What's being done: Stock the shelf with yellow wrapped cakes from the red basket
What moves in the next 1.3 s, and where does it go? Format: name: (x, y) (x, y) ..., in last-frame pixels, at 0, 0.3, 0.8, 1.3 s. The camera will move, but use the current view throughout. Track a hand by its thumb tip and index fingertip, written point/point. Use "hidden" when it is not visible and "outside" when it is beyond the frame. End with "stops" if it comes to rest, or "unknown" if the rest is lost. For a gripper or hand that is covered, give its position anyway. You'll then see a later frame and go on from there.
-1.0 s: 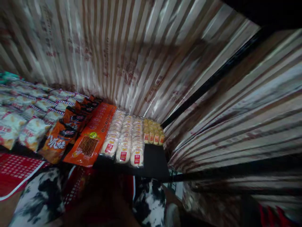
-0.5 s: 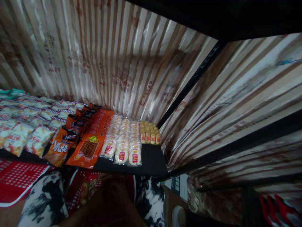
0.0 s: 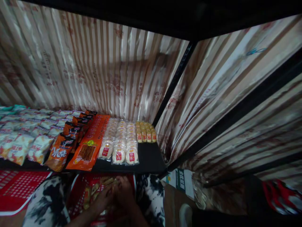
yellow wrapped cake: hidden (120, 184) (128, 184) (135, 173)
left hand: (116, 192)/(118, 187) (121, 191)/(125, 184) (131, 181)/(134, 181) (137, 178)/(136, 176)
right hand: (117, 185)/(115, 179) (121, 180)/(120, 173) (133, 170)/(129, 170) (142, 164)/(138, 161)

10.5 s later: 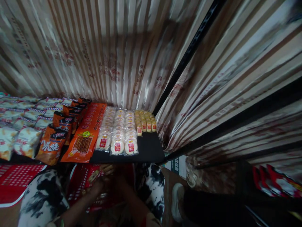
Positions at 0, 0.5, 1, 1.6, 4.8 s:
yellow wrapped cake: hidden hidden (114, 174) (122, 166) (147, 128)
right hand: (108, 185)/(106, 183) (117, 181)/(112, 179) (115, 170)/(114, 162) (123, 165)/(125, 158) (149, 136)/(149, 131)

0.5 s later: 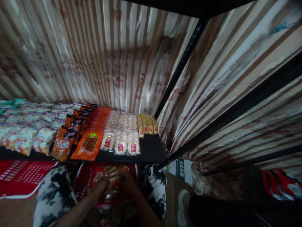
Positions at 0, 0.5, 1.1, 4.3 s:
yellow wrapped cake: hidden (117, 171) (124, 162) (148, 129)
right hand: (120, 180)/(116, 178) (118, 167)/(118, 160) (125, 162)/(128, 156) (150, 137)/(150, 132)

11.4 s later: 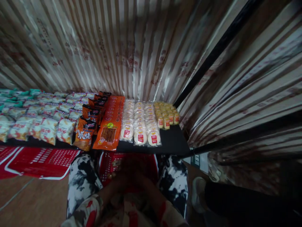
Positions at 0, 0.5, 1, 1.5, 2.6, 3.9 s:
yellow wrapped cake: hidden hidden (132, 166) (144, 163) (159, 149) (170, 145)

